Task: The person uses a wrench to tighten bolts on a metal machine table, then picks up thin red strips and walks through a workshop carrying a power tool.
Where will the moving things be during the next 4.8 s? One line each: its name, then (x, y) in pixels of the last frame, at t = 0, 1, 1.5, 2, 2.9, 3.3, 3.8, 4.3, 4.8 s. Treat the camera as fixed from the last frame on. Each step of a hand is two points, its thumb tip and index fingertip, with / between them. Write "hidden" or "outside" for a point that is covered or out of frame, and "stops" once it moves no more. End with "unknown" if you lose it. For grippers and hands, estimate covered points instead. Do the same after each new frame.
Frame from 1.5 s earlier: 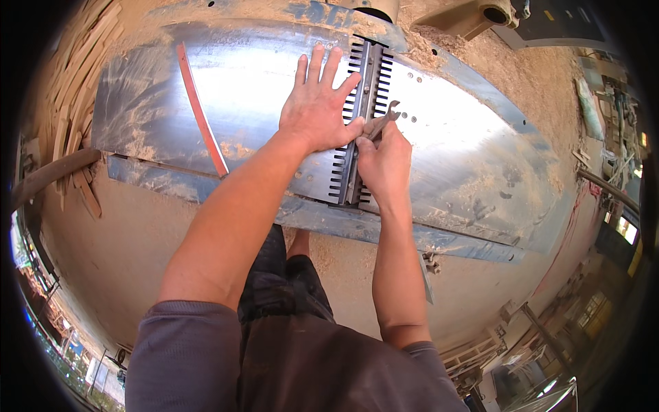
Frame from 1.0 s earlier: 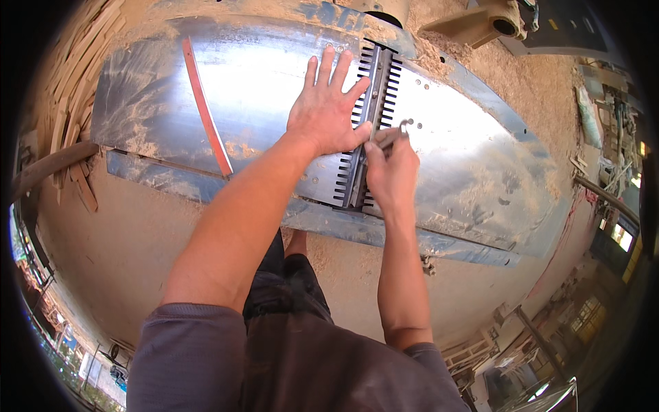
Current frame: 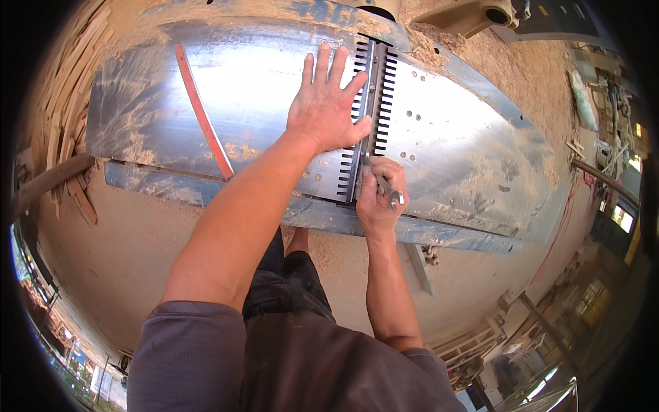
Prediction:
steel open-end wrench: (382, 182) (367, 225) (410, 180) (384, 199) (396, 145) (396, 124) (396, 86) (399, 89) (406, 89)
left hand: (365, 116)/(361, 72) (362, 114)/(358, 70) (365, 118)/(360, 73) (361, 116)/(359, 73) (366, 121)/(366, 83) (361, 123)/(367, 87) stops
right hand: (370, 170)/(375, 171) (359, 202)/(362, 208) (397, 172)/(401, 171) (377, 193)/(382, 189) (387, 140)/(389, 134) (390, 121)/(391, 117) (389, 93)/(393, 94) (392, 97)/(397, 95) (398, 90)/(403, 87)

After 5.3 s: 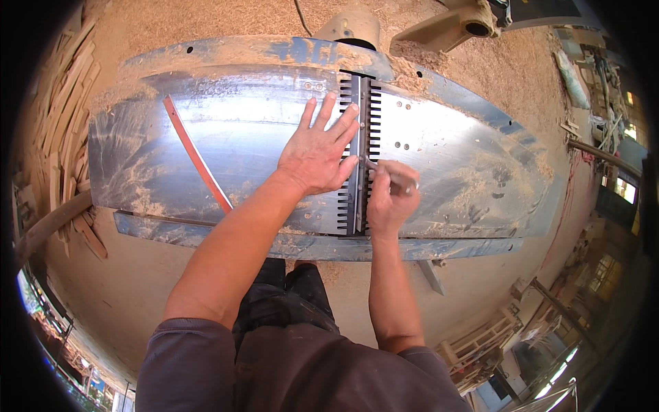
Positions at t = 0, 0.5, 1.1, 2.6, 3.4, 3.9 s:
steel open-end wrench: (391, 175) (384, 129) (389, 150) (385, 231) (360, 248) (359, 238)
right hand: (380, 171)/(384, 170) (379, 134)/(382, 133) (375, 136)/(380, 138) (396, 239)/(395, 230) (359, 259)/(363, 248) (359, 249)/(364, 241)

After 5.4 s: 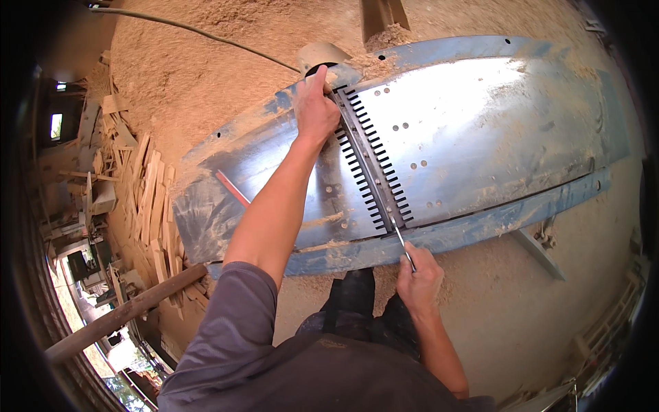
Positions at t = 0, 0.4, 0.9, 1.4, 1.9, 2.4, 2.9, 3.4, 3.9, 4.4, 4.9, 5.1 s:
steel open-end wrench: (404, 245) (407, 247) (408, 254) (405, 246) (405, 254) (403, 244) (403, 250) (403, 249) (403, 251) (406, 254) (407, 254) (423, 250)
left hand: (322, 97)/(326, 70) (322, 91)/(327, 64) (325, 87)/(329, 66) (335, 81)/(337, 68) (329, 81)/(334, 66) (336, 82)/(339, 67) (333, 82)/(336, 65) (330, 83)/(334, 64) (339, 82)/(341, 64) (337, 83)/(340, 63) stops
right hand: (406, 258)/(408, 244) (409, 259)/(411, 246) (410, 271)/(413, 259) (416, 261)/(415, 254) (409, 271)/(411, 257) (416, 257)/(417, 257) (408, 268)/(412, 256) (410, 268)/(413, 254) (406, 274)/(410, 253) (408, 274)/(411, 253) (408, 275)/(411, 256) (422, 268)/(425, 251)

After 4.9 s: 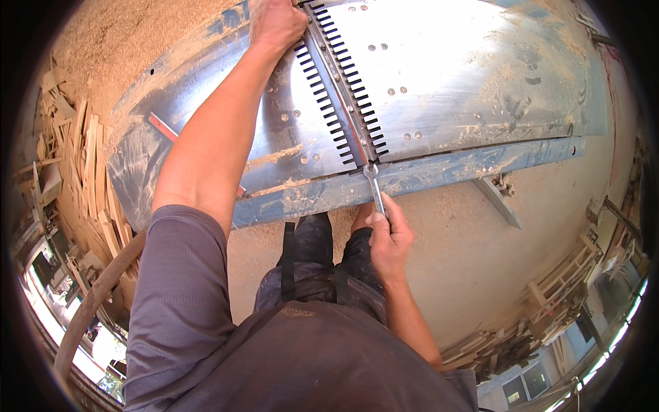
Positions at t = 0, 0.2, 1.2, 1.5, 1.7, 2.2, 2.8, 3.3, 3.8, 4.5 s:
steel open-end wrench: (377, 193) (396, 188) (431, 125) stops
thin red planer blade strip: (351, 122) (351, 122) (347, 102) (347, 94) (350, 93) (357, 99) (329, 221) (300, 297) (296, 282) (253, 242)
left hand: outside outside (296, 5)/outside (298, 7)/outside (295, 7)/outside (293, 10)/outside (280, 208)/(300, 188) (250, 288)/(260, 276) (259, 250)/(265, 237) (237, 214)/(241, 199)
right hand: (379, 217)/(380, 196) (396, 210)/(398, 190) (367, 160)/(375, 159) (372, 158)/(377, 159) (383, 154)/(386, 156) (405, 174)/(406, 175) (434, 256)/(436, 255) (432, 297)/(443, 295) (393, 303)/(404, 305) (334, 254)/(343, 258)

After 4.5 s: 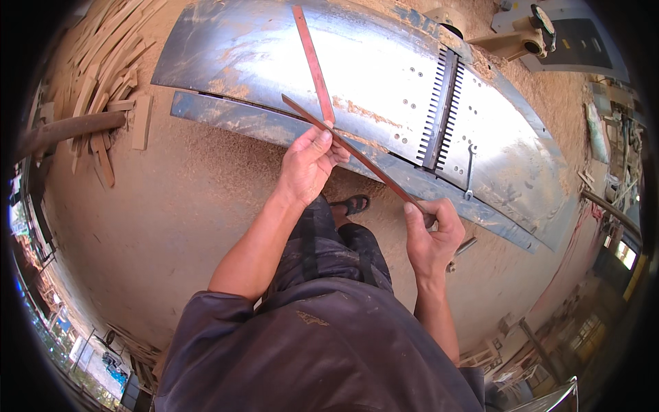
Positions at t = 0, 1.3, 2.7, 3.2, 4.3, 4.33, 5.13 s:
steel open-end wrench: (470, 171) (470, 171) (470, 171) (470, 171) (473, 160) (476, 160) (487, 137)
thin red planer blade strip: (360, 158) (303, 74) (296, 70) stops
left hand: (325, 133)/(336, 124) (304, 83)/(290, 72) (431, 112)/(423, 78) (434, 105)/(430, 74) (430, 105)/(431, 81) stops
right hand: (410, 206)/(417, 211) (332, 137)/(331, 133) (390, 321)/(390, 314) (428, 249)/(432, 239) (478, 174)/(479, 179) (482, 172)/(483, 177) (473, 133)/(472, 133)

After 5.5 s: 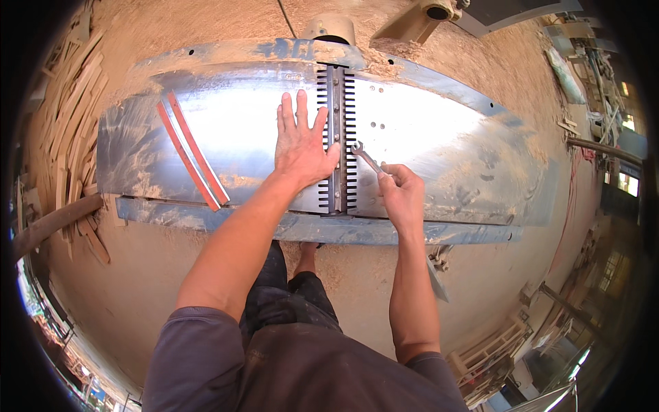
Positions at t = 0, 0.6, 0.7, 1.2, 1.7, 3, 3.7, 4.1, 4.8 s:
steel open-end wrench: (373, 164) (383, 129) (386, 127) (364, 147) (364, 100) (349, 68) (357, 102) (358, 132) (346, 99)
right hand: (382, 175)/(382, 173) (369, 130)/(369, 131) (372, 124)/(367, 132) (375, 153)/(375, 149) (350, 105)/(352, 108) (344, 73)/(347, 71) (349, 109)/(351, 105) (346, 128)/(348, 125) (341, 105)/(347, 102)

